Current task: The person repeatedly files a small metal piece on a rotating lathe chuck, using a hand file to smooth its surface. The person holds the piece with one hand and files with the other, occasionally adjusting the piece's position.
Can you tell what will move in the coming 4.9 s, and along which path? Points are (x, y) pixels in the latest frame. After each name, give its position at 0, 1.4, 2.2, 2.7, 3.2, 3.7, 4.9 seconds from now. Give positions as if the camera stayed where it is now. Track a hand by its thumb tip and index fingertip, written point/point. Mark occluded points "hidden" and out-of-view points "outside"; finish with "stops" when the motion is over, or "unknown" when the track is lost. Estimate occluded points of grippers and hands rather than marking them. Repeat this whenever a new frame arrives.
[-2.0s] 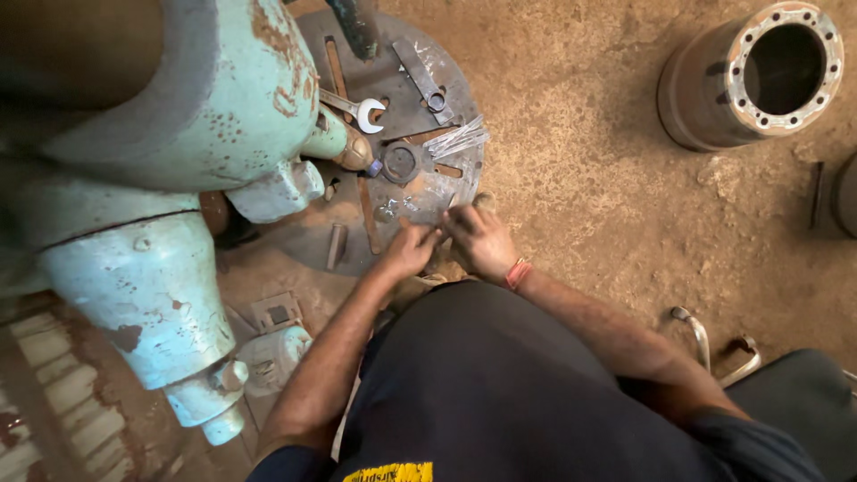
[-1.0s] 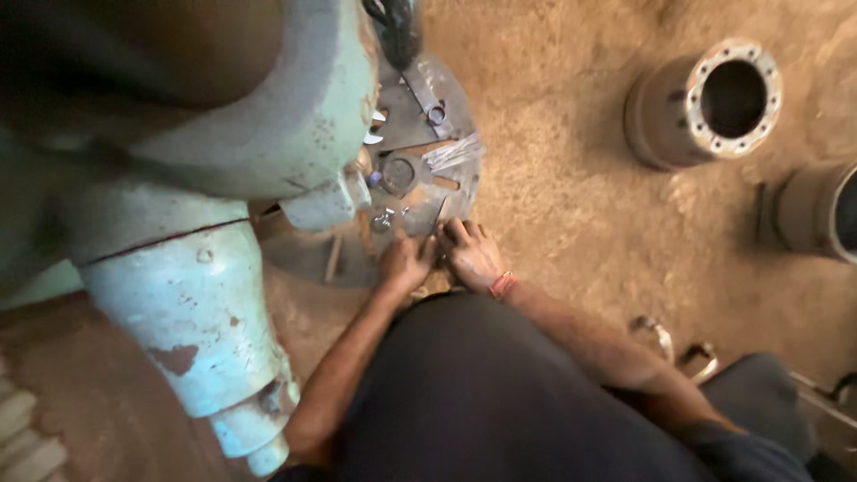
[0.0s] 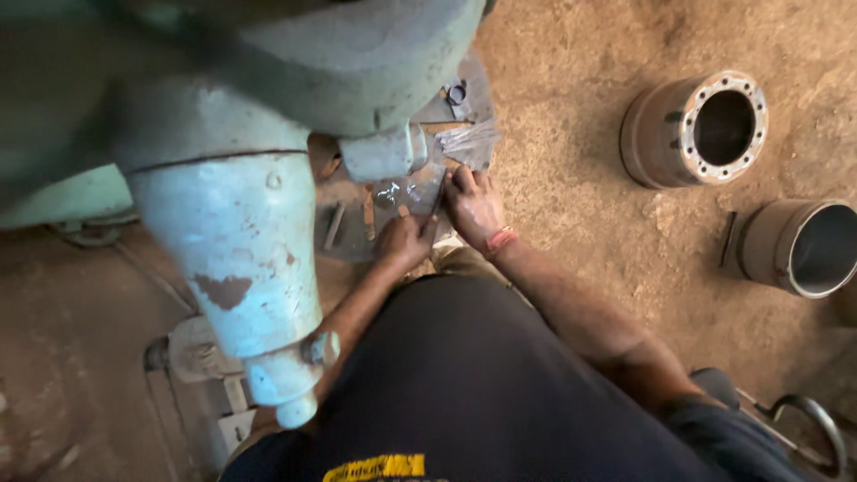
thin flat metal strip: (438, 198) (426, 206) (420, 204) (423, 206) (422, 208) (421, 211) (440, 192)
folded reddish-brown sandpaper: (450, 195) (437, 203) (444, 194) (435, 222) (430, 218) (435, 211) (455, 247)
left hand: (437, 218)/(429, 228) (432, 212)/(428, 222) (421, 222)/(415, 231) (423, 220)/(419, 225) (413, 217)/(410, 222) (412, 220)/(410, 224) (445, 211)/(454, 207)
right hand: (448, 206)/(446, 187) (441, 210)/(435, 189) (445, 200)/(441, 181) (436, 220)/(427, 200) (427, 207)/(421, 193) (438, 212)/(430, 193) (434, 233)/(432, 228)

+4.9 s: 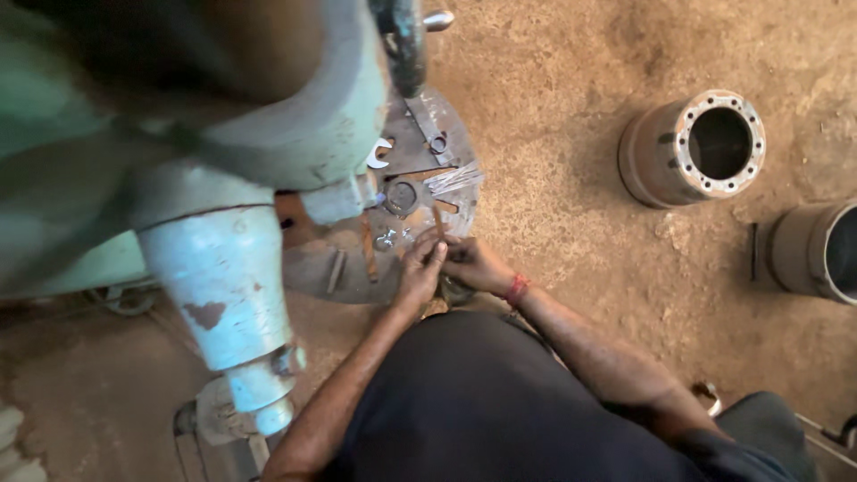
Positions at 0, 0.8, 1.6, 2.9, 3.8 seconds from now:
thin flat metal strip: (439, 228) (451, 264) (431, 237) (428, 266) (436, 261)
folded reddish-brown sandpaper: (458, 278) (473, 293) (483, 267) (441, 271) (447, 261)
left hand: (445, 245)/(453, 240) (448, 262)/(452, 268) (420, 245)/(426, 239) (433, 266)/(434, 263) (440, 263)/(438, 268)
right hand: (437, 266)/(435, 262) (456, 283)/(449, 287) (473, 260)/(470, 230) (447, 278)/(441, 251) (447, 264)/(443, 238)

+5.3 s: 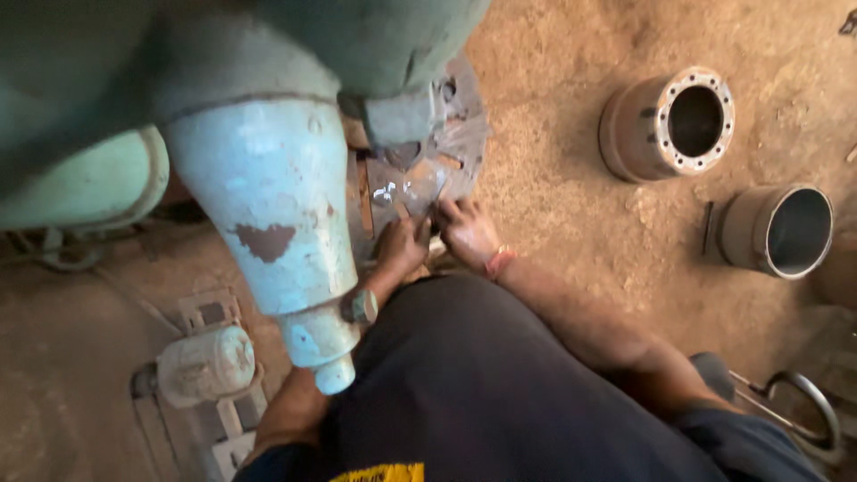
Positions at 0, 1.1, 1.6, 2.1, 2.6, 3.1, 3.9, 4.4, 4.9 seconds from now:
thin flat metal strip: (431, 209) (427, 208) (425, 207) (414, 207) (420, 203) (426, 199) (422, 220) stops
folded reddish-brown sandpaper: (442, 220) (440, 210) (445, 191) (454, 198) (462, 206) (471, 213) (430, 228) (436, 214) (443, 192)
left hand: (430, 221)/(428, 226) (427, 220)/(425, 224) (437, 216)/(427, 224) (417, 214)/(413, 218) (418, 210)/(409, 210) (416, 209)/(409, 210) (423, 223)/(415, 227) stops
right hand: (444, 219)/(439, 202) (437, 213)/(435, 197) (441, 210)/(438, 193) (430, 215)/(429, 200) (427, 211)/(423, 191) (460, 202)/(460, 193) (433, 227)/(428, 204) (438, 218)/(436, 202) (442, 206)/(437, 183)

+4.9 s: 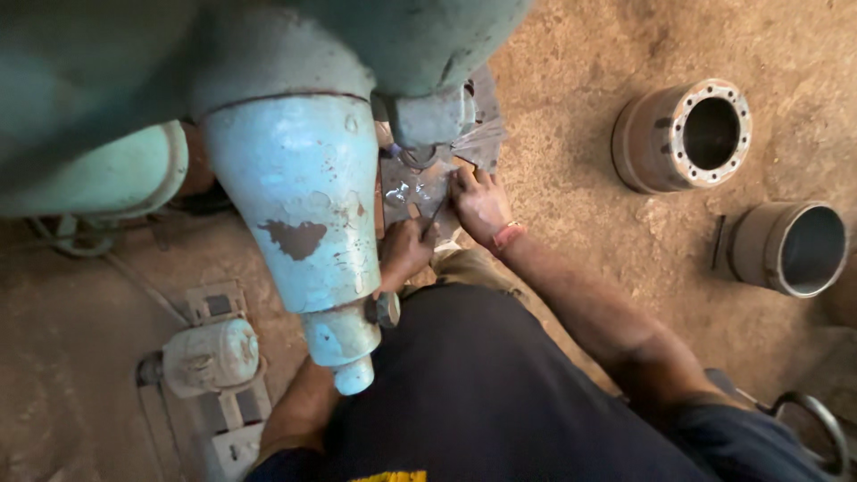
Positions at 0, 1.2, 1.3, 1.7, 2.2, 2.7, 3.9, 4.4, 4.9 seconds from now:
thin flat metal strip: (435, 216) (435, 208) (435, 214) (431, 221) (449, 194) (466, 205) (438, 212) (443, 214) (446, 215)
folded reddish-brown sandpaper: (455, 194) (441, 224) (450, 209) (445, 213) (489, 205) (488, 227) (458, 208) (458, 201) (457, 215)
left hand: (438, 223)/(431, 230) (432, 223)/(430, 222) (433, 223)/(431, 224) (434, 222)/(431, 223) (447, 214)/(445, 222) (477, 244)/(458, 240) (436, 225)/(433, 230) (444, 228)/(440, 229) (449, 237)/(443, 236)
right hand: (454, 208)/(450, 185) (443, 216)/(441, 194) (447, 212)/(445, 188) (442, 214)/(438, 196) (488, 195)/(480, 191) (473, 221)/(464, 216) (461, 219)/(457, 187) (457, 213)/(458, 199) (458, 207)/(456, 199)

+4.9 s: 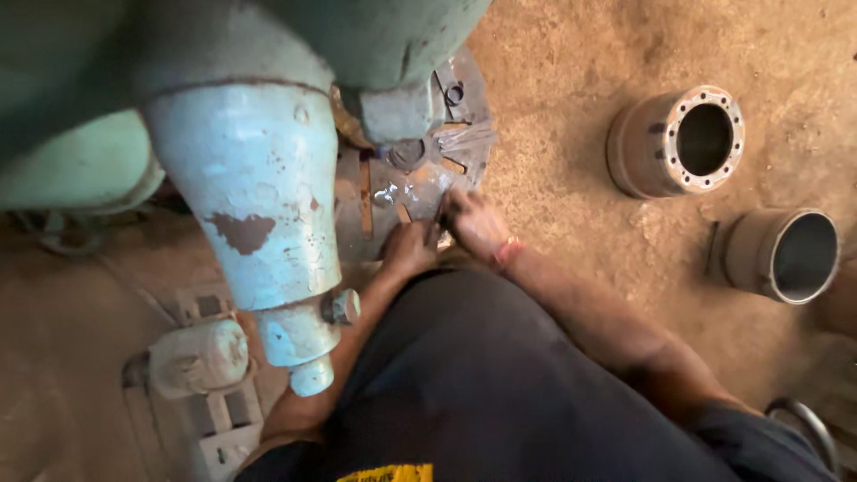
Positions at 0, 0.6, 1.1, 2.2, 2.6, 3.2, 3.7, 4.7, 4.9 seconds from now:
folded reddish-brown sandpaper: (449, 214) (456, 198) (447, 214) (441, 214) (441, 193) (448, 217) (442, 218) (442, 205) (447, 180)
left hand: (441, 237)/(435, 236) (440, 227)/(435, 233) (438, 224)/(433, 234) (422, 226)/(418, 228) (427, 222)/(421, 224) (432, 221)/(427, 229) (434, 228)/(429, 234) (440, 232)/(432, 241) (441, 218)/(435, 233)
right hand: (450, 207)/(448, 198) (453, 208)/(452, 197) (447, 214)/(447, 204) (438, 215)/(438, 201) (444, 218)/(446, 206) (444, 224)/(444, 206) (441, 216)/(439, 201) (431, 207)/(432, 200) (444, 182)/(442, 173)

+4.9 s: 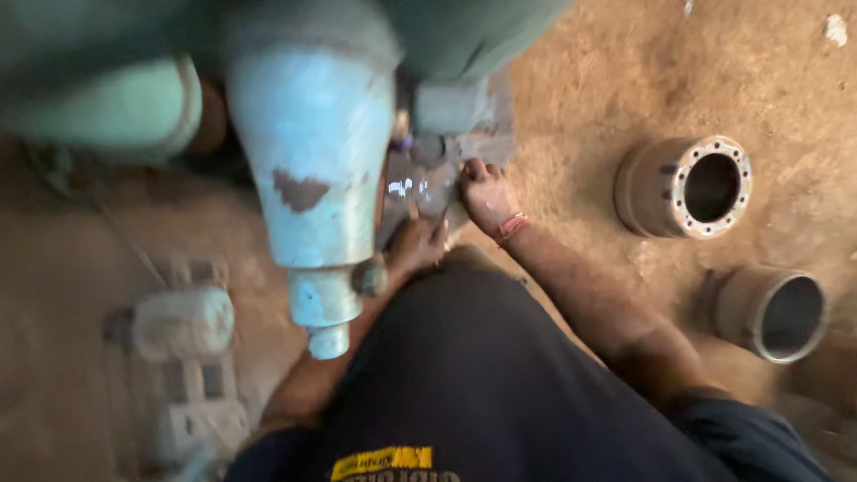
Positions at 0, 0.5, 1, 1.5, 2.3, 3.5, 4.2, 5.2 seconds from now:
thin flat metal strip: (449, 204) (470, 190) (510, 195) (555, 234) (471, 196) (500, 162) (493, 142) (487, 131)
folded reddish-brown sandpaper: (463, 185) (509, 209) (535, 249) (559, 268) (554, 248) (521, 246) (508, 238) (498, 226)
left hand: (451, 221)/(442, 235) (461, 223)/(462, 237) (505, 236)/(502, 242) (545, 274)/(514, 274) (450, 208)/(450, 205) (503, 192)/(496, 183) (490, 185)/(484, 173) (484, 172)/(483, 170)
right hand: (461, 186)/(460, 178) (529, 200)/(502, 178) (548, 247)/(519, 205) (561, 243)/(538, 237) (572, 245)/(551, 225) (569, 247)/(550, 217) (552, 246)/(551, 206) (504, 210)/(495, 202)

